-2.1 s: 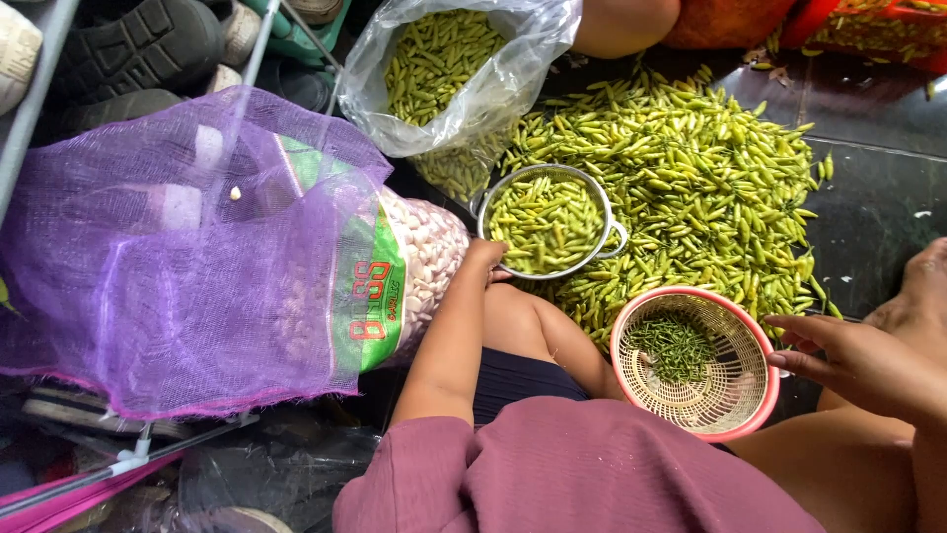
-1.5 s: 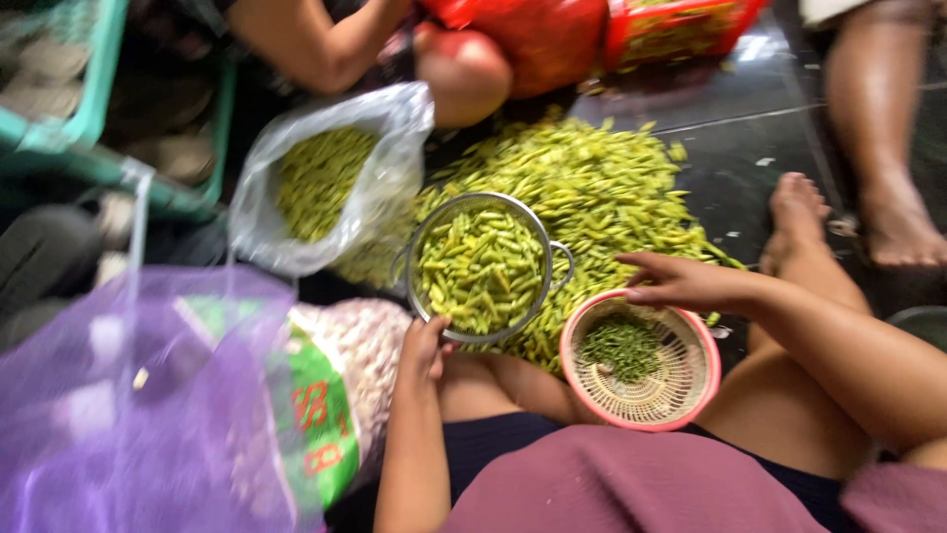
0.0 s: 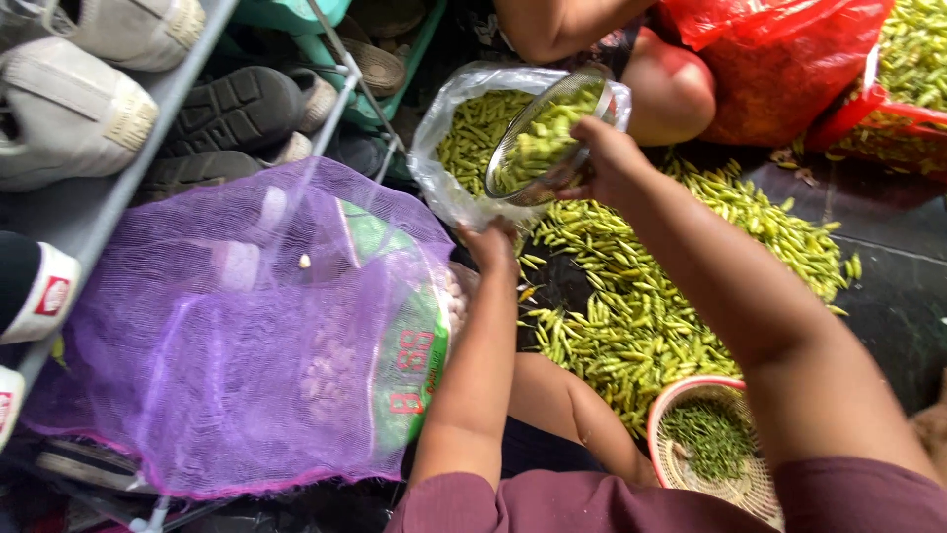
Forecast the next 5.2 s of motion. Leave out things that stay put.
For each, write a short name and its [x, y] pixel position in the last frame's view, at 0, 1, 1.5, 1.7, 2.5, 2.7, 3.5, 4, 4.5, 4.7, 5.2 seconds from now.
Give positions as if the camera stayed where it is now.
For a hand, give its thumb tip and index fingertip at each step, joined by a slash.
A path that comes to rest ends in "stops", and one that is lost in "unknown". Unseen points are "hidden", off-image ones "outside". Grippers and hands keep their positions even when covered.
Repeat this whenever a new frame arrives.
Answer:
steel mesh colander: [547, 138] [695, 161] [589, 305] [542, 375] [517, 407] [518, 412] [512, 398] [509, 389] [537, 301] [527, 279] [527, 277]
batch of stemmed green chilies: [545, 139] [493, 161] stops
left hand: [501, 223]/[461, 218] [522, 273]/[496, 256] [542, 370]/[536, 350] [508, 450]/[494, 417] [483, 443]/[471, 410] [480, 447]/[469, 416] [480, 426]/[476, 398] [481, 438]/[478, 425] [512, 349]/[506, 345] [502, 320]/[469, 298] [492, 306]/[474, 265]
right hand: [576, 127]/[569, 130] [741, 217]/[734, 199] [695, 288]/[637, 287] [576, 312]/[570, 283] [560, 244]/[553, 233] [605, 245]/[603, 239] [504, 318]/[492, 283] [590, 333]/[584, 318] [681, 334]/[680, 311] [639, 312]/[650, 293] [571, 314]/[561, 286]

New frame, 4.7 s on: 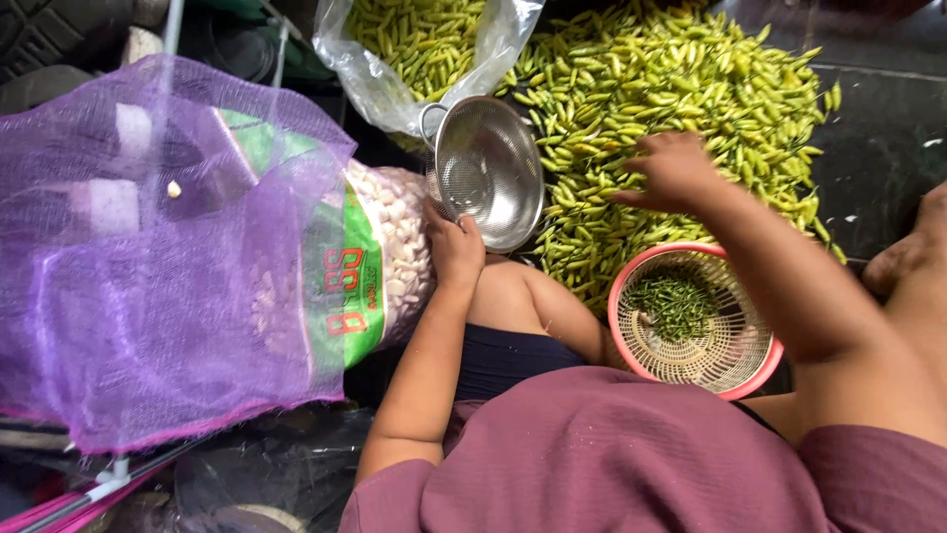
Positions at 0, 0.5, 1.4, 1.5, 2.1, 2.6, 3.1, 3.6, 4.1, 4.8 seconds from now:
steel mesh colander: [487, 173] [480, 167] [514, 160] [514, 164] [522, 167] [519, 183] stops
left hand: [463, 221]/[425, 201] [446, 206]/[418, 161] [446, 157]/[442, 162] [449, 162]/[439, 163] [496, 160]/[475, 139] [584, 338]/[592, 326] [518, 411]/[536, 382] [466, 447]/[488, 400] [505, 423]/[528, 380] [606, 278]/[604, 270]
right hand: [610, 195]/[624, 173] [544, 209]/[532, 179] [576, 223]/[581, 190] [576, 221]/[578, 189] [686, 205]/[692, 212] [827, 337]/[828, 329] [880, 504]/[868, 473] outside [901, 526]/[874, 494] [655, 169]/[662, 149]

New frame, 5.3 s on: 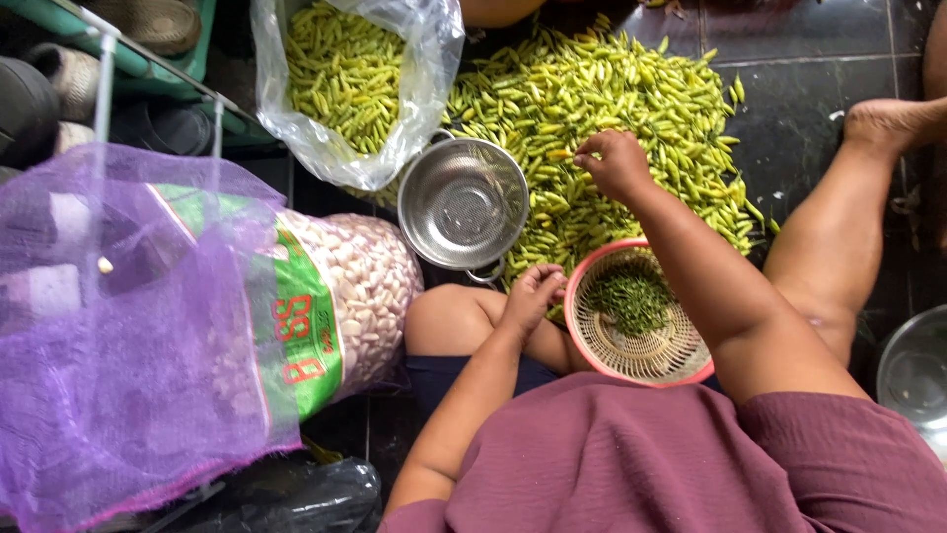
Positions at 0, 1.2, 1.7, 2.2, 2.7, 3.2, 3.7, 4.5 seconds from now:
yellow-orange chili: [561, 154] [607, 307] [537, 246] [475, 191] [470, 215] stops
left hand: [561, 275]/[559, 266] [627, 313]/[617, 296] [606, 299]/[601, 294] [504, 208]/[480, 193] [555, 249]/[552, 237] [587, 261]/[576, 239] [548, 240]/[544, 219] [551, 234]/[546, 230]
right hand: [577, 160]/[580, 156] [625, 298]/[629, 291] [636, 291]/[636, 291] [632, 284]/[635, 272] [586, 198]/[580, 187] [575, 240]/[580, 241] [605, 243]/[605, 230] [574, 211]/[587, 206]

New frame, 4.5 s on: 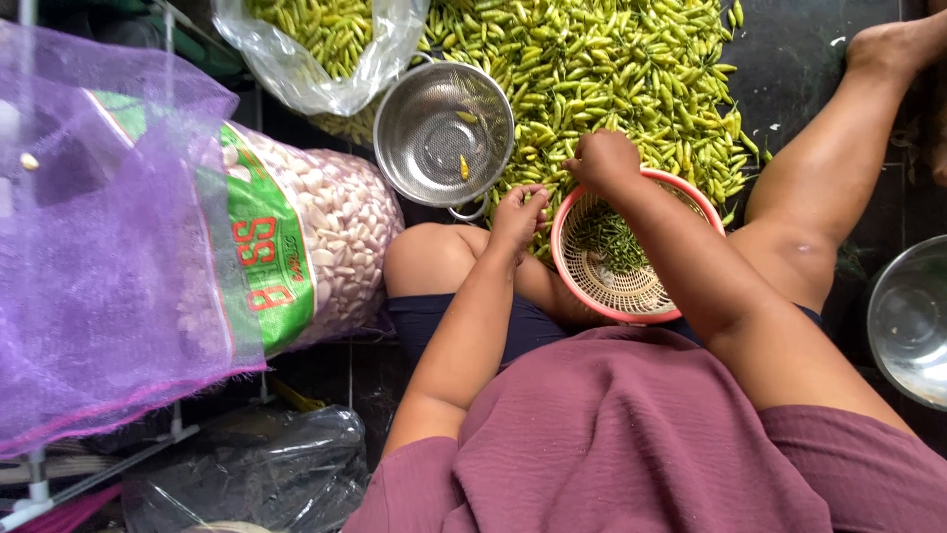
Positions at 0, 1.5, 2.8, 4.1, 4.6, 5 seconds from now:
pink-rimmed plastic basket: [633, 247] [633, 247] [633, 247] [610, 240] stops
left hand: [545, 191]/[541, 188] [524, 183]/[499, 154] [528, 201]/[526, 192] [539, 230]/[533, 208] [549, 239]/[544, 220] [545, 232]/[539, 212]
right hand: [570, 166]/[583, 161] [590, 166]/[590, 160] [584, 241]/[583, 236] [581, 85]/[585, 60] [545, 85]/[542, 49] [583, 95]/[582, 85]

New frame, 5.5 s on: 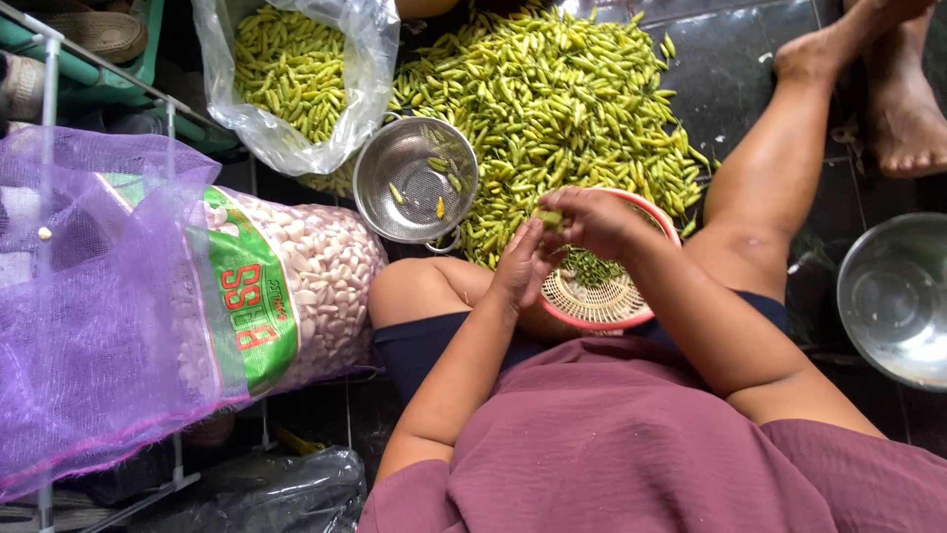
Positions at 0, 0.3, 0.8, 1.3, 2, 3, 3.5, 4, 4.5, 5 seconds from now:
small handful of green chilies: [550, 219] [552, 251] [563, 244] [556, 230] [555, 231] [549, 231] [568, 233] [507, 213] [394, 186] [394, 186]
left hand: [537, 221]/[547, 214] [550, 247]/[561, 242] [580, 251]/[577, 238] [551, 217]/[568, 218] [540, 220]/[558, 222] [536, 220]/[555, 219] [575, 236]/[575, 229] [534, 212]/[525, 214] [472, 201]/[457, 186] [478, 210]/[471, 196]
right hand: [549, 196]/[550, 199] [552, 263]/[555, 249] [582, 236]/[582, 228] [597, 230]/[592, 215] [587, 223]/[581, 227] [570, 258]/[576, 254] [595, 235]/[596, 227] [596, 246]/[590, 244] [513, 161]/[519, 153] [509, 158]/[520, 155]

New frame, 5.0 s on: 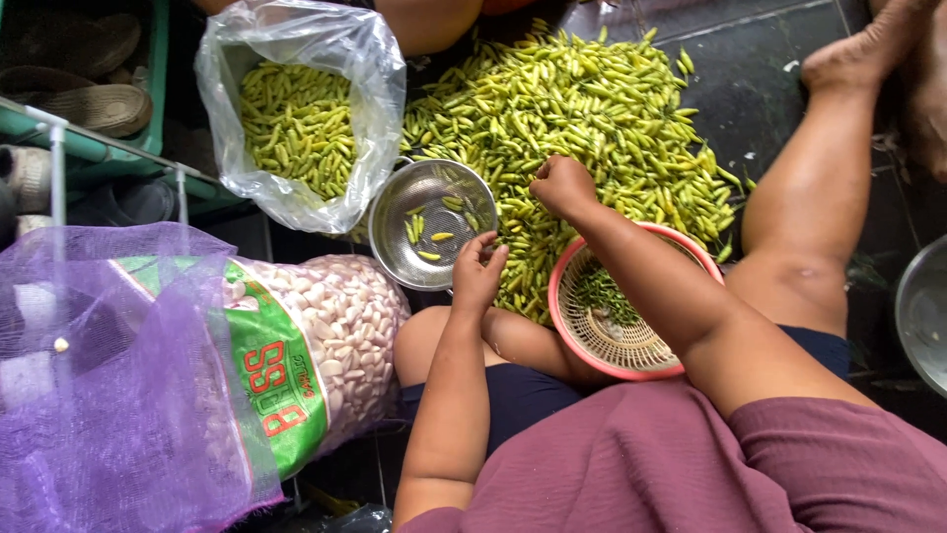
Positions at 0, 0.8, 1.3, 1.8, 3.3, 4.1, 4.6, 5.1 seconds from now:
small handful of green chilies: hidden hidden hidden hidden hidden [604, 178] [569, 289] [595, 290]
left hand: [507, 250]/[497, 235] [525, 259]/[513, 244] [551, 264]/[540, 247] [510, 259]/[506, 254] [546, 301]/[533, 285] [541, 270]/[534, 253] [548, 271]/[564, 262] [576, 269]/[590, 256]
right hand: [533, 189]/[543, 184] [541, 196]/[523, 190] [547, 249]/[541, 242] [625, 301]/[621, 293] [576, 165]/[583, 131] [591, 192]/[588, 168] [571, 314]/[568, 286] [615, 287]/[600, 267]

